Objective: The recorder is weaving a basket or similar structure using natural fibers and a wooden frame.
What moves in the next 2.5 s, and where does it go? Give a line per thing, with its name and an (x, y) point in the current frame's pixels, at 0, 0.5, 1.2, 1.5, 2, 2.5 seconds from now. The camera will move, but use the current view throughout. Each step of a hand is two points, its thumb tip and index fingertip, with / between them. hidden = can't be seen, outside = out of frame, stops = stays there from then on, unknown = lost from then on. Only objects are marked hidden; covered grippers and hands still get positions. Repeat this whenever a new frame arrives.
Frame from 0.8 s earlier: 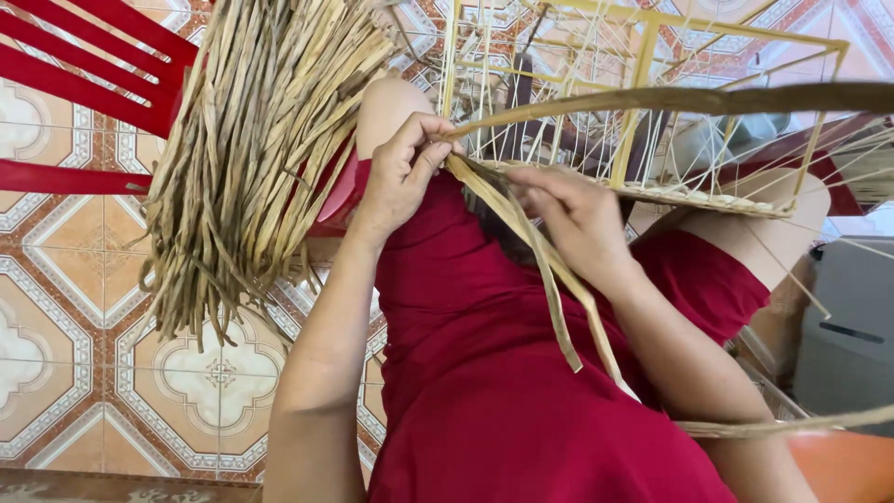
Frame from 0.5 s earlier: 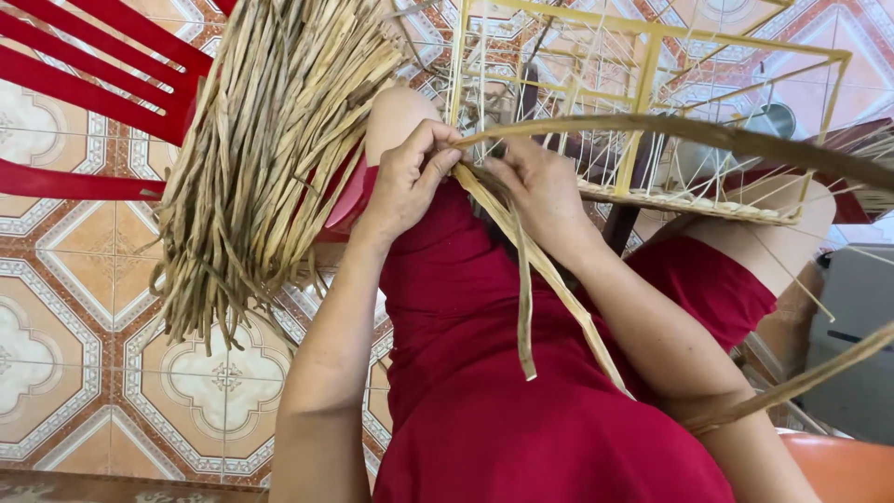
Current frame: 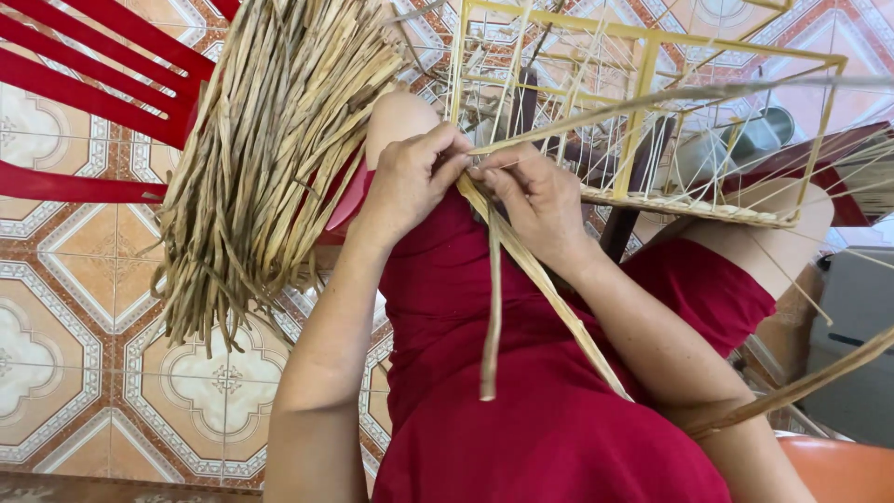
long brown fiber strand: (670, 98) (670, 144) (650, 205) (668, 212) (685, 257) (671, 265)
long tan fiber strand: (570, 319) (572, 316) (549, 336) (695, 271) (668, 107) (646, 77)
short fiber strand: (494, 286) (530, 287) (490, 288) (602, 215) (576, 97) (533, 104)
left hand: (466, 156)/(462, 145) (465, 153)/(467, 148) (458, 150)/(471, 145) (467, 160)/(480, 153) (484, 165)/(475, 152) (474, 162)/(473, 147)
right hand: (494, 166)/(494, 158) (509, 169)/(512, 142) (493, 246)/(486, 181) (524, 184)/(514, 163) (527, 173)/(508, 169) (491, 165)/(504, 153)

